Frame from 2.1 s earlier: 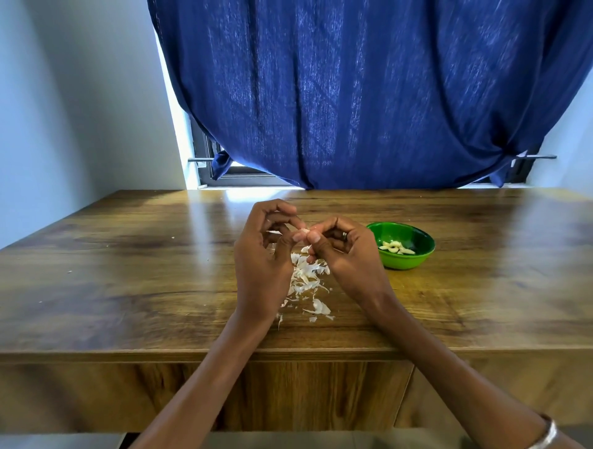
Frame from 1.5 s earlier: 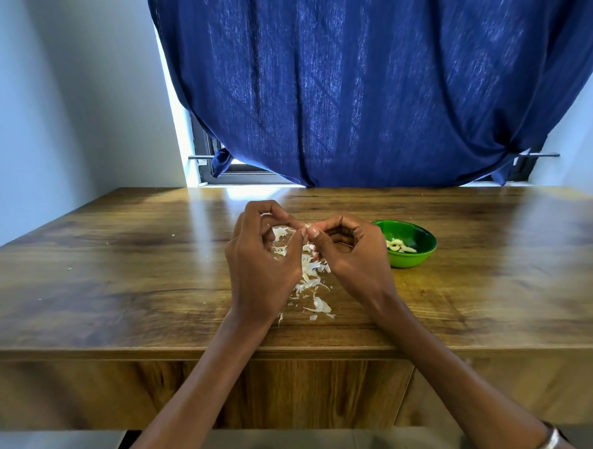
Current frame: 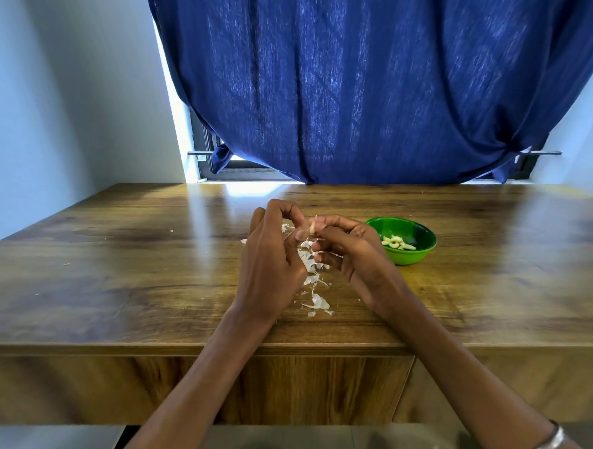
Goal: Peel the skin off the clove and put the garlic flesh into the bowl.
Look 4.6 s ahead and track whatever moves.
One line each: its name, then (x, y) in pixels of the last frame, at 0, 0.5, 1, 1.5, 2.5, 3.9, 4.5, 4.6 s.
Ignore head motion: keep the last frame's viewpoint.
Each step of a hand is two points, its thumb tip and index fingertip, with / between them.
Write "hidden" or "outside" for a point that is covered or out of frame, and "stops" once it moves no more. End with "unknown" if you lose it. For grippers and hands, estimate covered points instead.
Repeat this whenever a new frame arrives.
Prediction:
left hand: (294, 233)/(296, 219) (286, 237)/(304, 231) (302, 226)/(307, 216) (292, 232)/(298, 224) (288, 236)/(301, 217) (305, 226)/(282, 207) (305, 228)/(279, 212) (305, 228)/(281, 214)
right hand: (315, 228)/(307, 226) (319, 227)/(311, 217) (317, 227)/(309, 225) (307, 237)/(305, 238) (304, 240)/(296, 236) (310, 231)/(309, 225) (315, 230)/(311, 228) (316, 231)/(310, 230)

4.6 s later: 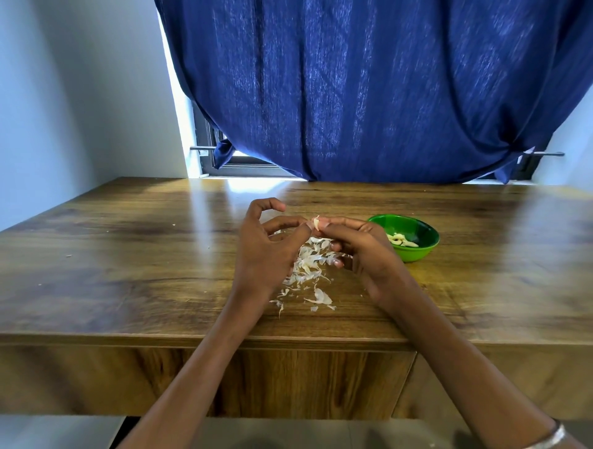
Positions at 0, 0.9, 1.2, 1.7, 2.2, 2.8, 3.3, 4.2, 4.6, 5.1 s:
garlic clove: (316, 223) (315, 223) (314, 222) (314, 224) (310, 224) (308, 228) (314, 223) (311, 228) (310, 233) (311, 234)
left hand: (309, 223)/(285, 209) (314, 232)/(299, 226) (296, 234)/(301, 213) (296, 232)/(300, 214) (305, 224)/(289, 206) (291, 220)/(285, 211) (283, 234)/(295, 219) (298, 230)/(305, 230) (293, 233)/(307, 235) (292, 234)/(310, 238)
right hand: (320, 227)/(314, 225) (320, 228)/(317, 220) (321, 228)/(318, 217) (315, 231)/(314, 223) (313, 232)/(313, 223) (310, 235)/(310, 225) (316, 230)/(317, 220) (317, 233)/(317, 230) (312, 237)/(313, 234) (312, 239)/(313, 239)

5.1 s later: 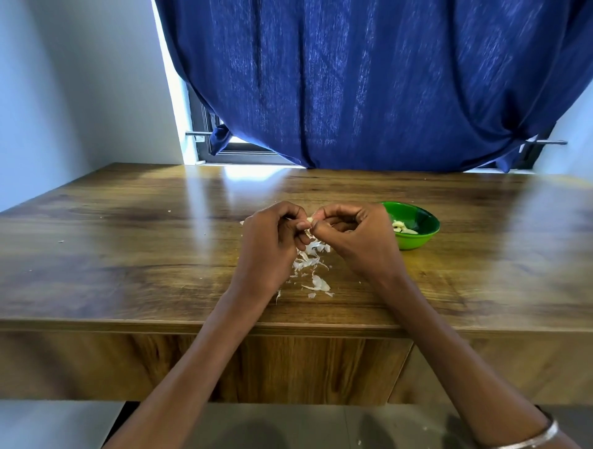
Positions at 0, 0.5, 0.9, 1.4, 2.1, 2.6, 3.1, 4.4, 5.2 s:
garlic clove: (309, 220) (313, 211) (306, 209) (291, 201) (294, 203) (305, 215) (312, 212) hidden hidden
pile of white garlic skins: (309, 257) (309, 257) (309, 257) (309, 257) (309, 257) (309, 257) (309, 257) (309, 257) (284, 239)
left hand: (290, 220)/(308, 224) (307, 210)/(312, 207) (298, 211)/(303, 205) (285, 201)/(287, 199) (292, 202)/(290, 198) (303, 215)/(302, 209) (309, 213)/(310, 202) (259, 213)/(275, 202) (241, 215)/(256, 205)
right hand: (310, 225)/(311, 225) (316, 213)/(314, 217) (318, 212)/(315, 218) (323, 216)/(319, 217) (331, 220)/(317, 211) (312, 222)/(310, 210) (318, 213)/(317, 211) (423, 191)/(406, 183) (299, 259)/(312, 229)

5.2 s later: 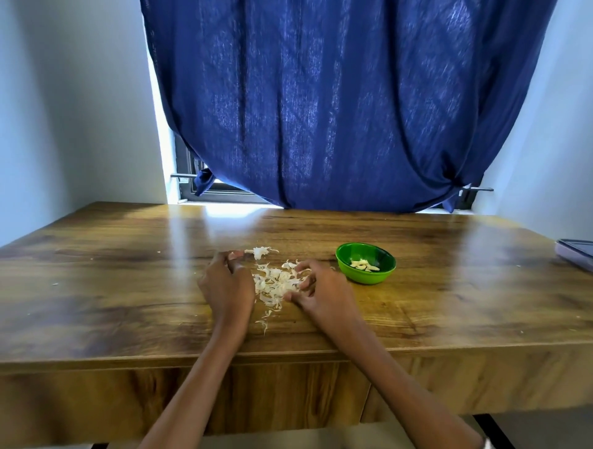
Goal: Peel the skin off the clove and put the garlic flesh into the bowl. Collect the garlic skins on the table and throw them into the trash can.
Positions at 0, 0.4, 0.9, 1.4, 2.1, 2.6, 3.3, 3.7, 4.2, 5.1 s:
pile of white garlic skins: (273, 282) (266, 282) (273, 275) (272, 276) (265, 275) (265, 275) (265, 274) (261, 275) (265, 276) (256, 269)
left hand: (231, 258)/(244, 249) (221, 256)/(234, 251) (228, 237)/(239, 252) (218, 229)/(231, 234) (232, 222)/(248, 227) (228, 223)/(245, 231) (231, 223)/(255, 244) (234, 224)/(257, 244) (250, 229)/(266, 241) (215, 223)/(251, 236)
right hand: (281, 295)/(292, 269) (262, 317)/(267, 287) (300, 271)/(297, 254) (306, 282)/(297, 273) (281, 247)/(274, 239) (268, 241)/(269, 260) (289, 274)/(314, 266) (274, 264)/(274, 275) (286, 274)/(301, 265) (230, 279)/(275, 232)

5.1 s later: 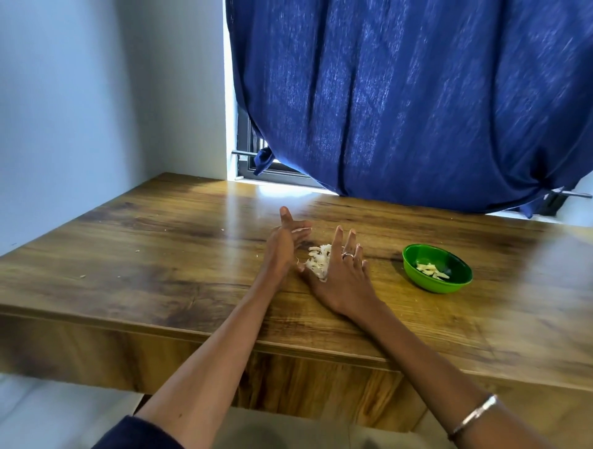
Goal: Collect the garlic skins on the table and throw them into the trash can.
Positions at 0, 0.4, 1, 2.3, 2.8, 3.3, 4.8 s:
pile of white garlic skins: (319, 261) (316, 258) (332, 266) (324, 263) (335, 255) (346, 221) (299, 250)
left hand: (282, 209)/(315, 225) (269, 207)/(302, 220) (272, 206)/(305, 223) (257, 212)/(297, 225) (259, 229)/(300, 226) (272, 241)/(304, 226) (288, 237)/(299, 223)
right hand: (292, 268)/(340, 225) (290, 260)/(328, 216) (336, 229)/(330, 229) (304, 268)/(318, 252) (322, 254)/(332, 250) (332, 214)/(331, 236) (298, 208)/(290, 223)

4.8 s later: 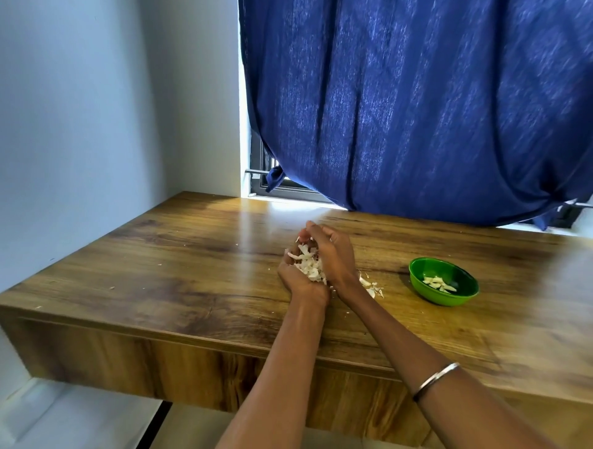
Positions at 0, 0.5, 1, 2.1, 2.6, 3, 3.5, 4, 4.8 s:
pile of white garlic skins: (309, 264) (309, 263) (293, 259) (283, 258) (284, 258) stops
small clump of garlic skin scraps: (371, 288) (371, 288) (326, 283) (331, 288) (335, 290) (335, 290) (330, 284) (323, 279) (351, 293)
left hand: (297, 251)/(308, 238) (293, 249)/(307, 231) (285, 241)/(299, 226) (276, 241)/(290, 225) (278, 242)/(292, 225) (277, 242)/(292, 225) (277, 243)/(293, 225) (276, 243)/(290, 225) (280, 243)/(295, 227)
right hand: (307, 224)/(300, 239) (358, 235)/(344, 233) (324, 267)/(337, 258) (338, 273)/(342, 265) (366, 281)/(348, 271) (350, 316)/(355, 301) (325, 307)/(335, 286) (306, 282)/(307, 273) (349, 293)/(342, 284)

